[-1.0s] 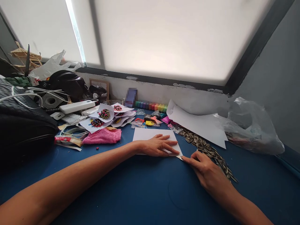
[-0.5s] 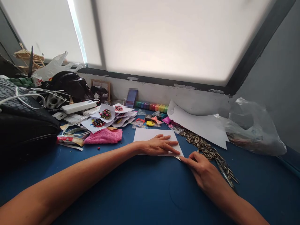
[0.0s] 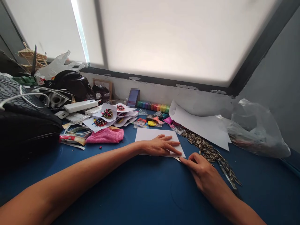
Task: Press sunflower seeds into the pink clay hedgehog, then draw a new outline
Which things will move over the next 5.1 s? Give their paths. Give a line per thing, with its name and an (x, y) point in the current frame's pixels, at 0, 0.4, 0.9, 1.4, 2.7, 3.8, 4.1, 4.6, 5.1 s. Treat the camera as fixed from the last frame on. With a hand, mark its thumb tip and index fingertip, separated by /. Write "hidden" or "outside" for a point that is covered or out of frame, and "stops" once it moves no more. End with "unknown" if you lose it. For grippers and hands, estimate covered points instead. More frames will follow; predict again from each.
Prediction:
white paper sheet (folded): (158, 139) (158, 139) (160, 148) (162, 152) (162, 154) stops
craft knife: (182, 161) (179, 161) (191, 157) (192, 161) (191, 163) (190, 164) (189, 165) (189, 167) (186, 167)
left hand: (174, 154)/(181, 156) (174, 152)/(181, 155) (166, 145)/(179, 143) (171, 154)/(175, 145) (174, 158)/(180, 152) (174, 160)/(181, 156) (171, 166)/(179, 158) unknown
right hand: (188, 164)/(177, 160) (186, 165)/(174, 160) (194, 159)/(187, 154) (195, 162)/(191, 163) (195, 165)/(186, 162) (193, 166)/(183, 162) (192, 167)/(183, 163) (192, 168)/(183, 165) (190, 169)/(182, 168)

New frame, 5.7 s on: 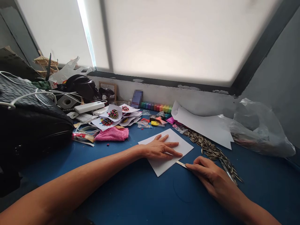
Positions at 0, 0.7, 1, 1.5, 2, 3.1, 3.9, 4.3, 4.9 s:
craft knife: (185, 166) (181, 168) (178, 169) (175, 171) (171, 173) (172, 179) (200, 157) (201, 156) (201, 154)
left hand: (173, 158)/(181, 156) (176, 159)/(183, 155) (177, 159)/(180, 148) unknown
right hand: (191, 169)/(182, 167) (186, 171)/(176, 170) (184, 172)/(175, 173) (181, 174)/(172, 174) (177, 175)/(168, 177) (181, 178)/(173, 180) (205, 159)/(198, 158) (207, 159)/(200, 157) (207, 158)/(200, 156)

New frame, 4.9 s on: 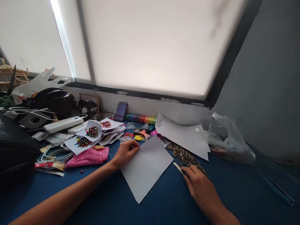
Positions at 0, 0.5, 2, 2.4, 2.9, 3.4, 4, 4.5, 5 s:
white paper sheet (folded): (147, 167) (149, 154) (171, 173) (168, 180) (165, 189) (168, 186) (181, 146) (153, 189) (163, 166)
white paper half sheet: hidden (158, 182) (142, 146) (143, 147) (148, 139) (165, 124) (173, 136) stops
craft knife: (180, 169) (197, 164) hidden hidden hidden hidden hidden (208, 182) (208, 182)
left hand: (141, 148)/(138, 149) (140, 144)/(138, 142) (143, 140)/(142, 137) (139, 136)/(138, 133) (138, 127)/(138, 126) (153, 122)/(153, 123) (159, 151)/(159, 152) (142, 184)/(146, 179) (152, 164)/(150, 164)
right hand: (185, 173)/(180, 171) (199, 167)/(195, 162) (182, 168)/(178, 174) (178, 173)/(175, 180) (178, 186)/(176, 193) (184, 188)/(180, 193) (184, 168)/(179, 165) (174, 193)/(166, 188) (171, 174)/(169, 174)

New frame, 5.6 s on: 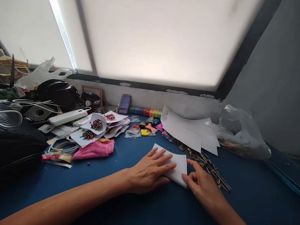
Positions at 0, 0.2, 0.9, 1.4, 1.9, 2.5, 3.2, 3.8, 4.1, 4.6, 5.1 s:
white paper sheet (folded): (172, 166) (173, 167) (177, 161) (172, 167) (171, 172) (170, 179) (169, 182) (168, 191) (167, 198) (165, 216) (180, 201)
left hand: (168, 179)/(176, 165) (168, 184)/(177, 172) (167, 162)/(173, 166) (169, 153)/(169, 156) (170, 164)/(169, 162) (166, 154)/(165, 162) (165, 152)/(159, 161) (168, 157)/(162, 165) (171, 169)/(167, 175) (175, 192)/(172, 197) (166, 179)/(163, 181)
right hand: (183, 172)/(184, 160) (187, 171)/(187, 159) (193, 164)/(186, 161) (181, 171)/(173, 177) (178, 171)/(173, 182) (181, 168)/(178, 179) (184, 168)/(186, 185) (186, 166)/(190, 184) (186, 165)/(185, 176) (171, 184)/(177, 198) (185, 168)/(190, 180)

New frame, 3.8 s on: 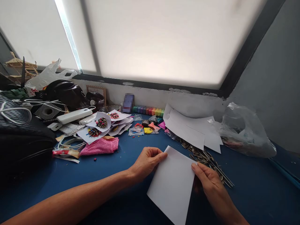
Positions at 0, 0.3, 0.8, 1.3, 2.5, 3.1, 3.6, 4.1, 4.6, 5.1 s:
white paper sheet (folded): (172, 185) (170, 192) (169, 208) (184, 195) (167, 208) (164, 162) (153, 160) (159, 163) (163, 163) (162, 163)
craft knife: (224, 175) (224, 175) (224, 175) (224, 175) (224, 175) (224, 175) (214, 163) (214, 159) (190, 165) (189, 165)
left hand: (171, 153)/(165, 161) (174, 164)/(170, 171) (178, 186)/(175, 192) (169, 174)/(166, 176) (175, 170)/(172, 174) (156, 145)/(154, 146) (149, 141)/(153, 131) (161, 167)/(167, 155) (168, 180)/(167, 153) (164, 171)/(165, 151)
right hand: (189, 162)/(193, 180) (189, 161)/(188, 172) (175, 179)/(181, 192) (188, 164)/(193, 176) (170, 181)/(179, 197) (177, 170)/(180, 188) (211, 161)/(210, 163) (219, 161)/(217, 167) (198, 170)/(196, 175) (196, 170)/(195, 175)

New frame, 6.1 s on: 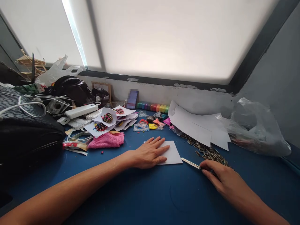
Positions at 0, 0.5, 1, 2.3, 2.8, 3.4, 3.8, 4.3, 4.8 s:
left hand: (167, 160)/(171, 147) (166, 157)/(164, 141) (166, 158)/(168, 144) (163, 152)/(161, 142) (159, 145)/(161, 146) (163, 145)/(160, 148) (164, 143)/(167, 146) (160, 144)/(169, 144) (162, 145)/(163, 149)

